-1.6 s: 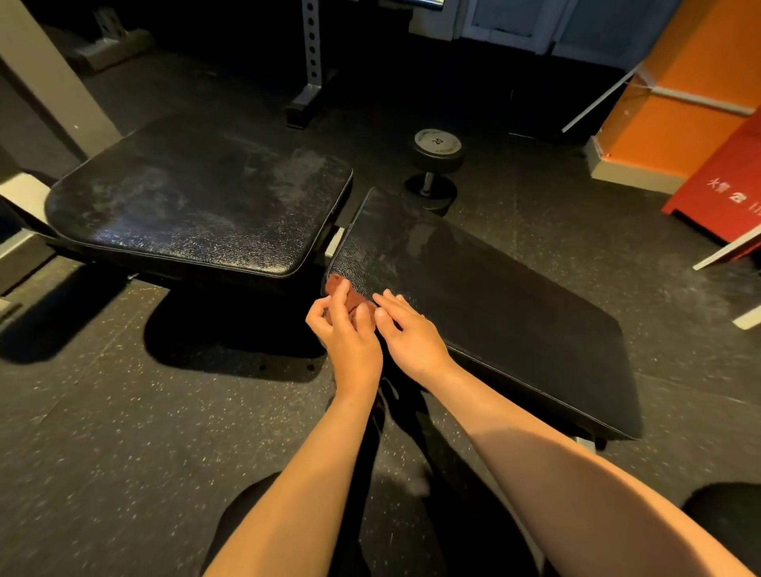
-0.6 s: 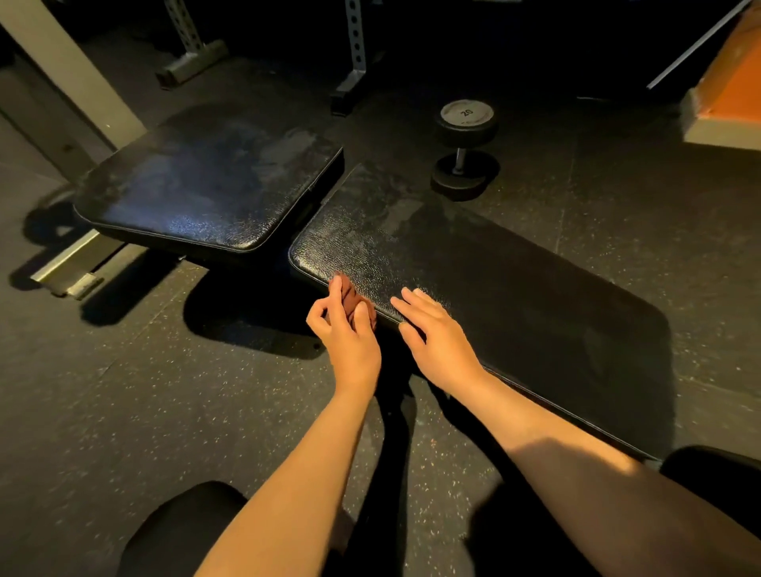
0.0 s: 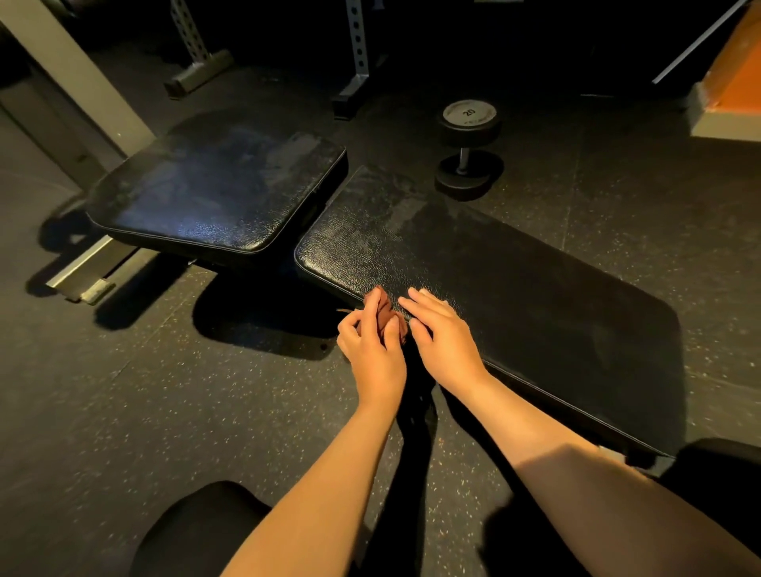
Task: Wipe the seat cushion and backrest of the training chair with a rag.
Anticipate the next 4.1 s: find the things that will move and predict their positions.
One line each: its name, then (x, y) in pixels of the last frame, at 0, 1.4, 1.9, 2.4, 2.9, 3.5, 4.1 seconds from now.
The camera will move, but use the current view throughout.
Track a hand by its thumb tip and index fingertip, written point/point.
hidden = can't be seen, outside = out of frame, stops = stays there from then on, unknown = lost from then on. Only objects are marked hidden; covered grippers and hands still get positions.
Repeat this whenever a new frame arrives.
reddish-brown rag: (388, 314) (448, 349) (466, 362) (514, 374) (489, 374) (500, 384) (543, 419)
left hand: (392, 322)/(382, 288) (447, 354)/(442, 319) (458, 365)/(448, 328) (510, 394)/(516, 366) (469, 375)/(484, 351) (473, 365)/(479, 345) (511, 370)/(513, 354)
right hand: (416, 320)/(401, 297) (465, 348)/(461, 326) (488, 359)/(483, 339) (519, 375)/(518, 354) (479, 373)/(489, 340) (504, 382)/(503, 360) (553, 403)/(556, 391)

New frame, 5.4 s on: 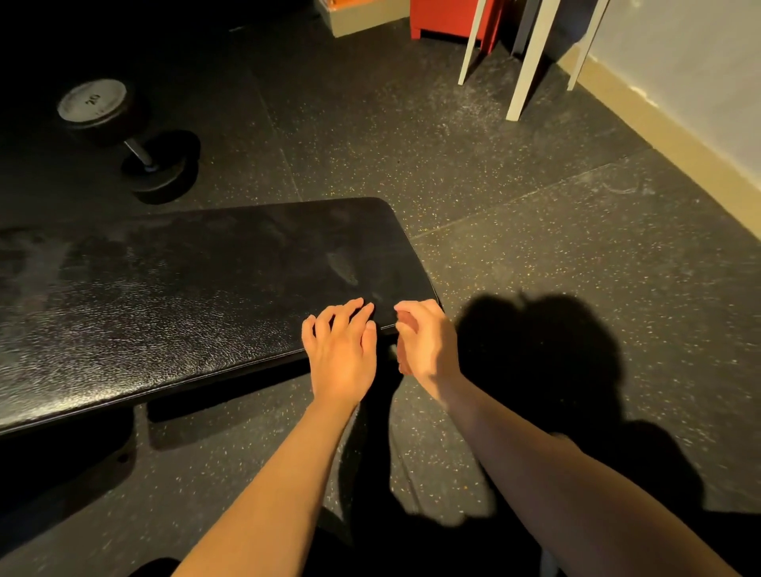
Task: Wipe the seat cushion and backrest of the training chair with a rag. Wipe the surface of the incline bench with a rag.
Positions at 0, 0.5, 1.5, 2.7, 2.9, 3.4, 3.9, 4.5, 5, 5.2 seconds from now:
reddish-brown rag: (404, 337) (379, 337) (336, 295) (311, 243) (306, 234) (226, 290) outside hidden hidden hidden
left hand: (364, 322)/(364, 307) (348, 319)/(352, 305) (303, 292)/(296, 278) (266, 245)/(253, 238) (263, 244)/(255, 240) (174, 284)/(166, 283) outside unknown
right hand: (407, 325)/(395, 310) (380, 306)/(385, 311) (329, 261)/(320, 248) (274, 230)/(257, 224) (295, 202)/(297, 208) (205, 249)/(186, 240) outside unknown

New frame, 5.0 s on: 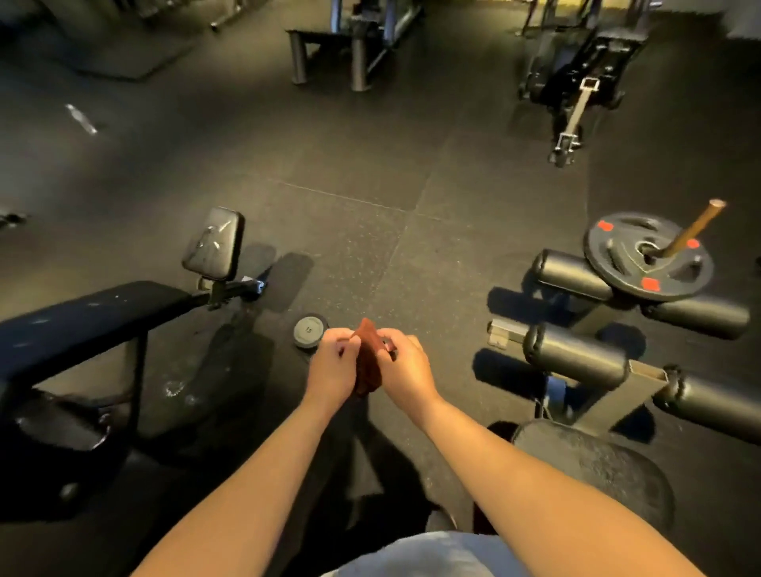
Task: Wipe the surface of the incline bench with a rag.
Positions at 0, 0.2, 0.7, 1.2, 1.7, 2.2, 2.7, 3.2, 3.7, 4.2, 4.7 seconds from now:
reddish-brown rag: (367, 356) (315, 310) (178, 225) (92, 191) outside outside outside outside outside outside outside
left hand: (354, 339)/(358, 340) (299, 298)/(301, 295) (162, 223)/(161, 218) (75, 192)/(67, 185) outside outside outside outside outside outside outside
right hand: (382, 349)/(369, 340) (322, 301)/(316, 294) (182, 226)/(177, 217) (94, 190)/(75, 184) outside outside outside outside outside outside outside

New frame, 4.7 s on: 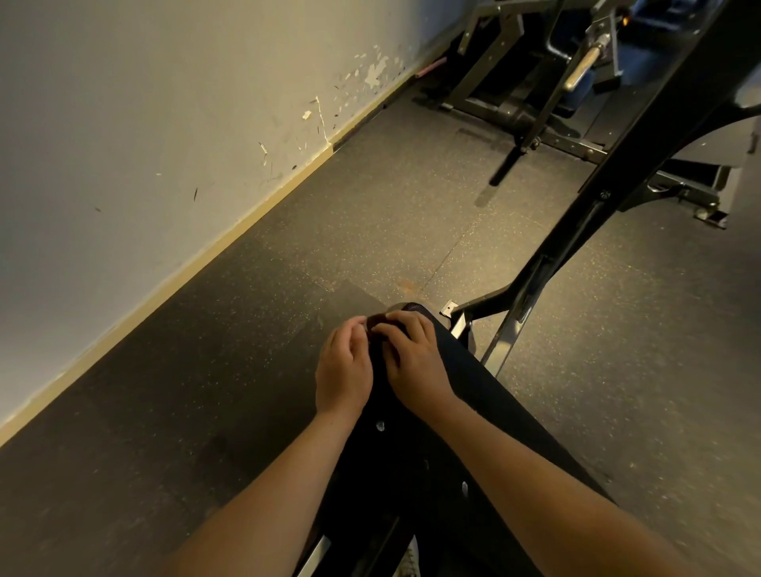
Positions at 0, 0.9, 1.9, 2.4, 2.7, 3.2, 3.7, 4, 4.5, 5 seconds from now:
reddish-brown rag: (377, 322) (408, 304) (383, 334) (347, 389) (333, 414) (338, 423) (347, 436) (345, 454) (340, 518) (342, 484)
left hand: (358, 326)/(362, 316) (393, 332)/(387, 320) (341, 424)/(340, 388) (330, 456)/(319, 417) (330, 444)/(321, 417) (337, 450)/(328, 423) (336, 456)/(335, 431) (340, 473)/(331, 443) (336, 523)/(322, 518) (350, 495)/(351, 473)
right hand: (385, 343)/(380, 329) (416, 299)/(409, 295) (381, 363)/(380, 334) (356, 419)/(346, 390) (350, 437)/(334, 412) (351, 435)/(340, 411) (359, 449)/(341, 426) (360, 465)/(342, 445) (371, 514)/(352, 493) (378, 493)/(368, 469)

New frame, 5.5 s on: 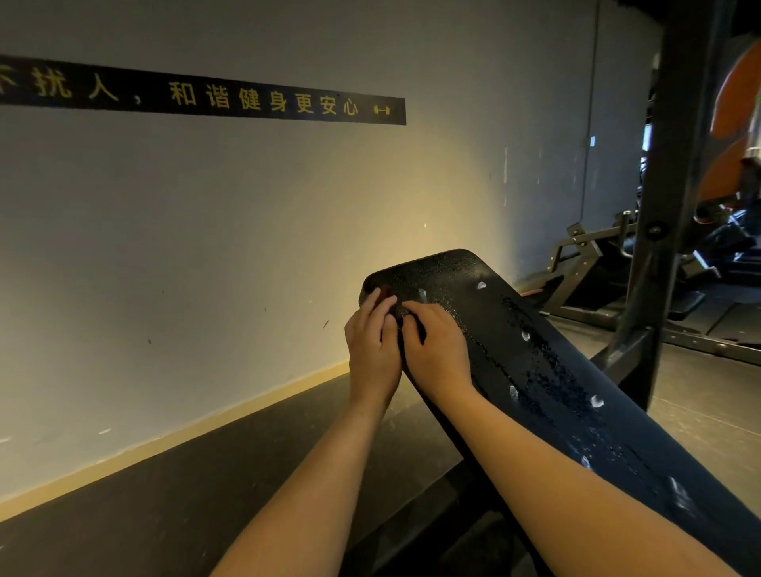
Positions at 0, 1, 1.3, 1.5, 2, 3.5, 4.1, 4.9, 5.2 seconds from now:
reddish-brown rag: (384, 296) (386, 300) (400, 318) (375, 290) (405, 334) (412, 294) (415, 301) (427, 294) (423, 308)
left hand: (386, 314)/(394, 296) (391, 316)/(394, 296) (404, 339)/(407, 314) (384, 309)/(384, 290) (398, 342)/(396, 316) (397, 319)/(395, 295) (396, 322)/(396, 296) (400, 331)/(394, 304) (409, 322)/(410, 296)
right hand: (407, 315)/(402, 303) (418, 326)/(414, 312) (412, 326)/(408, 311) (411, 326)/(410, 309) (416, 340)/(407, 318) (421, 306)/(411, 289) (424, 321)/(411, 301) (430, 308)/(424, 288) (426, 328)/(414, 304)

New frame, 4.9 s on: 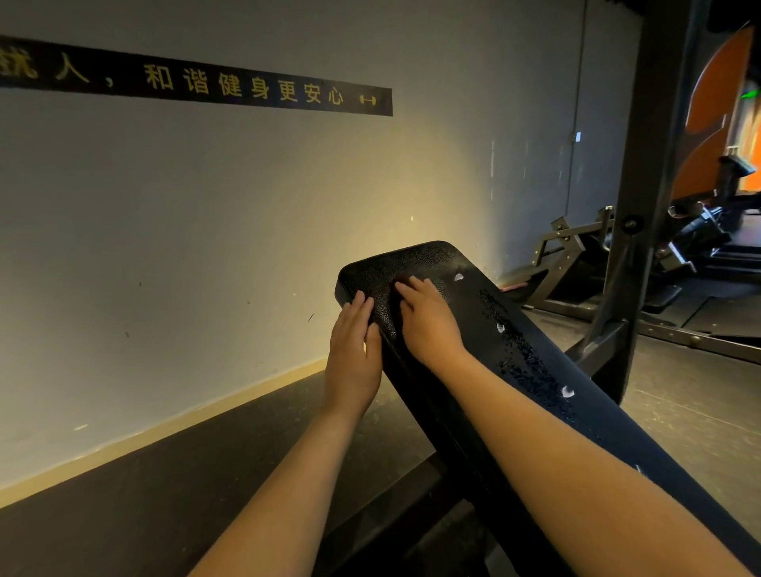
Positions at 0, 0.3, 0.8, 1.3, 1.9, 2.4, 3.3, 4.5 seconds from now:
reddish-brown rag: (402, 285) (397, 299) (432, 274) (453, 268) (434, 282) (441, 278) (452, 250) (457, 270)
left hand: (373, 322)/(368, 295) (382, 313)/(385, 287) (411, 283)/(412, 265) (417, 288)/(414, 273) (427, 293)/(423, 278) (428, 292)/(425, 274) (442, 263)/(438, 259) (448, 286)/(443, 272)
right hand: (404, 299)/(399, 279) (399, 320)/(388, 295) (437, 291)/(430, 274) (456, 284)/(448, 268) (436, 299)/(427, 281) (445, 297)/(440, 273) (455, 266)/(444, 249) (462, 290)/(453, 273)

